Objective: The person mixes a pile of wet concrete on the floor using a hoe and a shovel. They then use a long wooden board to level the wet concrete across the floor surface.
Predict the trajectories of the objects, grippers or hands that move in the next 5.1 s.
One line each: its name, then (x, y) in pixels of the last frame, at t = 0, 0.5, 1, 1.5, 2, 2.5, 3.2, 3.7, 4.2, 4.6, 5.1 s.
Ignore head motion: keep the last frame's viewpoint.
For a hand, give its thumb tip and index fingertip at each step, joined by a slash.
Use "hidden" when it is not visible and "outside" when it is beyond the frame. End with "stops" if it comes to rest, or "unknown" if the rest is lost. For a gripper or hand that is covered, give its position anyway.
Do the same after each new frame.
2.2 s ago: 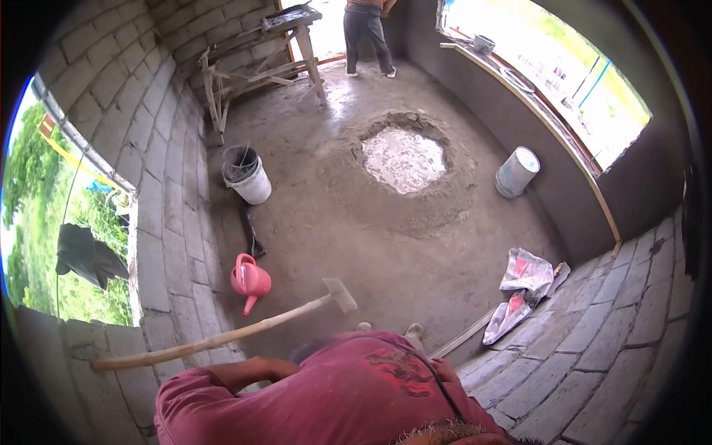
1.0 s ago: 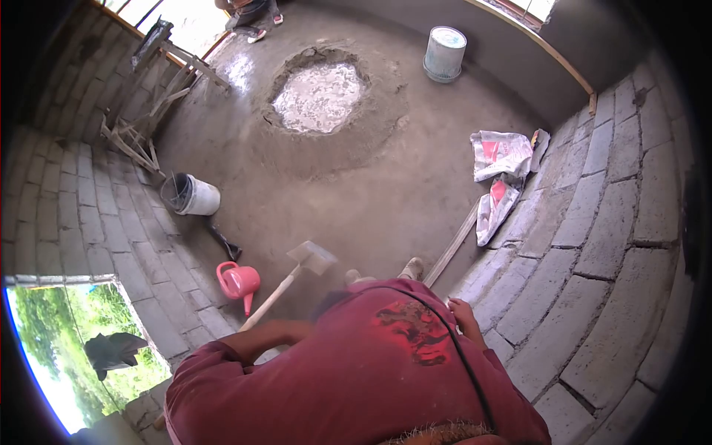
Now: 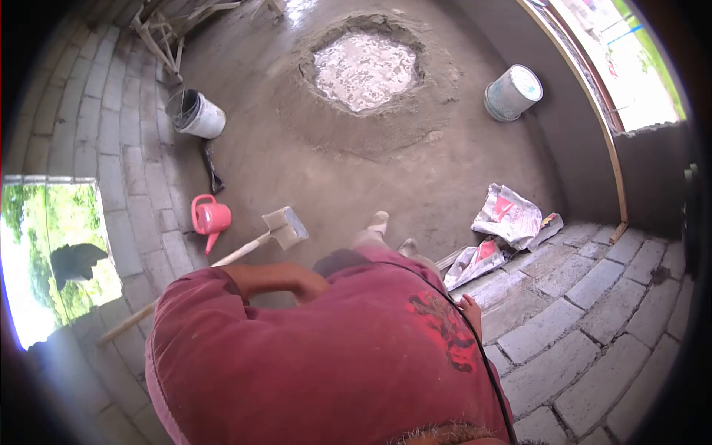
hoe with long wooden handle: (218, 265) (218, 265) (218, 273) (233, 289) (241, 291) (265, 212) (273, 188) (306, 136) (324, 113) (328, 108) (313, 120)
left hand: (315, 318)/(330, 309) (317, 379)/(321, 366) (181, 290)/(173, 284) (184, 312)/(183, 308) (196, 311)/(196, 313) (186, 259)/(187, 252) (121, 225)/(121, 206) (142, 190)/(150, 185) (215, 107)/(218, 109) (214, 85)/(218, 89) (183, 115)/(186, 119)
right hand: (460, 299)/(462, 294) (457, 266)/(455, 262) (370, 301)/(371, 293) (325, 284)/(334, 276) (330, 294)/(336, 287) (223, 215)/(227, 213) (245, 128)/(248, 130) (291, 58)/(294, 60) (304, 49)/(305, 51) (308, 46)/(310, 50) (288, 65)/(291, 68)

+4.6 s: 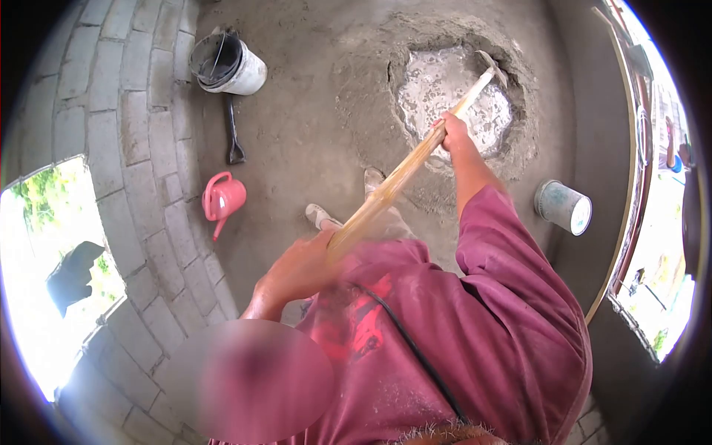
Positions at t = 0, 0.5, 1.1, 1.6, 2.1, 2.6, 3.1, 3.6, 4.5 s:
hoe with long wooden handle: (409, 165) (385, 181) (387, 181) (373, 177) (298, 178) (246, 163) (241, 188) (326, 298) (298, 181)
left hand: (339, 265)/(333, 239) (285, 306)/(278, 281) (316, 286)/(309, 263) (288, 303)/(280, 282) (199, 268)/(200, 238) (171, 233)/(178, 191) (182, 257)/(188, 199) (263, 361)/(281, 284) (238, 238)/(236, 232)
right hand: (442, 113)/(441, 116) (410, 139)/(410, 141) (427, 119)/(426, 122) (402, 125)/(404, 128) (365, 128)/(364, 131) (300, 136)/(297, 138) (375, 270)/(378, 267) (398, 244)/(387, 233) (325, 154)/(321, 160)

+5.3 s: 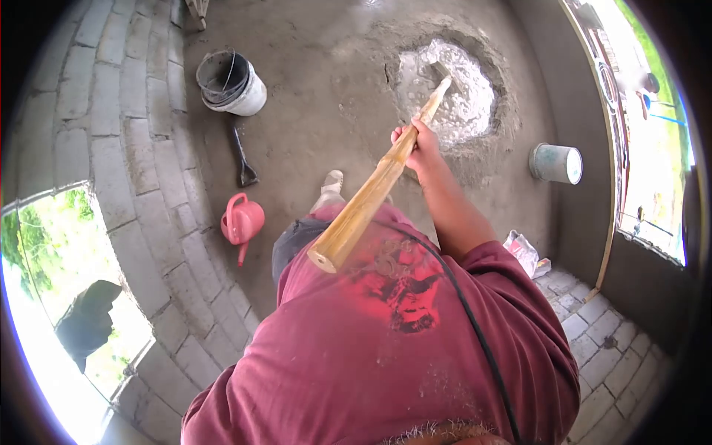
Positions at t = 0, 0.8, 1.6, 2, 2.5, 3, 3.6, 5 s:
hoe with long wooden handle: (403, 147) (442, 162) (422, 136) (406, 130) (359, 122) (385, 119) (384, 135) (397, 151)
left hand: (301, 263)/(325, 269) (200, 207)/(213, 156) (332, 292)/(345, 266) (311, 291)/(350, 241) (283, 141)/(275, 123) (304, 211)/(291, 195) (300, 250)/(297, 240) (303, 274)/(301, 264)
right hand: (413, 120)/(408, 126) (450, 130)/(437, 134) (423, 111)/(413, 116) (408, 107)/(397, 113) (365, 104)/(362, 109) (396, 104)/(395, 110) (395, 109)/(396, 113) (400, 133)/(401, 136)

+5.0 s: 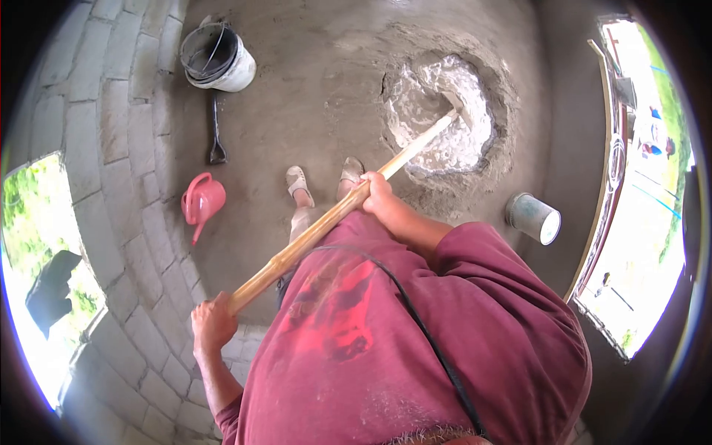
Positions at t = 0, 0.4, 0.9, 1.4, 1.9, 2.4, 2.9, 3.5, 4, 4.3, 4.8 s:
hoe with long wooden handle: (347, 205) (391, 172) (413, 165) (391, 176) (397, 163) (399, 163) (384, 183) (414, 182) (410, 188) (386, 195) (406, 191)
left hand: (227, 315)/(226, 305) (268, 250)/(268, 242) (328, 231)/(327, 223) (280, 268)/(279, 255) (282, 250)/(281, 238) (302, 247)/(298, 238) (260, 276)/(259, 265) (322, 240)/(314, 235) (300, 266)/(294, 259) (251, 277)/(254, 263) (274, 247)/(278, 243)
right hand: (364, 174)/(364, 177) (426, 138)/(426, 141) (444, 129)/(442, 131) (412, 143)/(412, 146) (427, 128)/(426, 129) (421, 129)/(420, 132) (406, 152)/(405, 154) (442, 150)/(440, 152) (430, 156)/(428, 159) (408, 165)/(407, 166) (436, 163)/(434, 167)

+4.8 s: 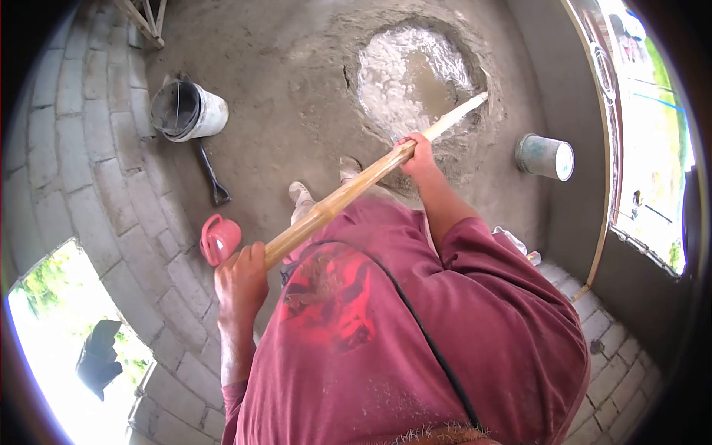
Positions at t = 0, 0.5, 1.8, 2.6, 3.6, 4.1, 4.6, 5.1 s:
hoe with long wooden handle: (376, 171) (372, 178) (394, 153) (383, 158) (377, 171) (361, 174) (351, 178) (350, 173)
left hand: (256, 263)/(258, 258) (267, 273)/(265, 270) (307, 235)/(301, 226) (268, 264)/(265, 252) (266, 254)/(262, 246) (228, 265)/(227, 254) (191, 290)/(191, 275) (230, 245)/(225, 232)
right hand: (409, 133)/(408, 137) (400, 140)/(399, 145) (412, 123)/(415, 125) (399, 130)/(400, 134) (410, 138)/(410, 140) (392, 145)/(392, 147) (378, 149)/(379, 151) (395, 145)/(395, 144)

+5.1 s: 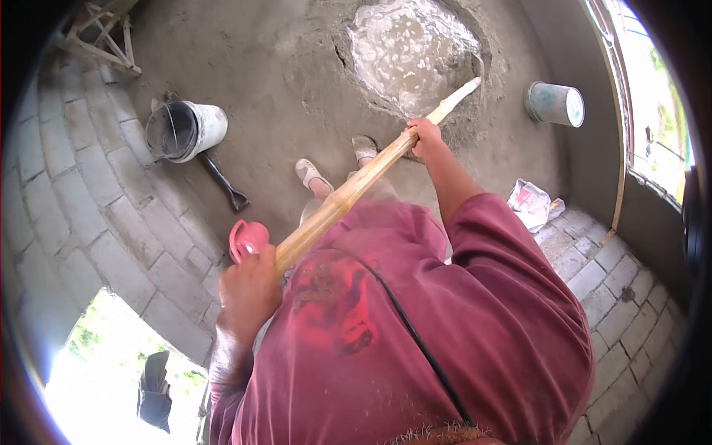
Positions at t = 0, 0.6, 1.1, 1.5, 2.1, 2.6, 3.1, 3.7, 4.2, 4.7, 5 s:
hoe with long wooden handle: (376, 167) (331, 175) (315, 119) (289, 93) (240, 71) (275, 73) (263, 87) (212, 66) (194, 36) (236, 12) outside
left hand: (274, 273)/(266, 261) (224, 278)/(214, 267) (158, 211)/(157, 191) (116, 175)/(118, 157) (72, 147)/(77, 132) (108, 132)/(115, 117) (108, 140)/(111, 125) (70, 121)/(77, 104) (67, 81)/(73, 70) (116, 17)/(125, 7) unknown
right hand: (412, 123)/(412, 122) (376, 133)/(378, 134) (366, 97)/(368, 100) (342, 83)/(345, 86) (303, 65)/(308, 70) (342, 67)/(345, 72) (327, 83)/(331, 87) (285, 64)/(288, 68) (273, 36)/(277, 40) (308, 32)/(311, 36) (293, 9)/(296, 14)

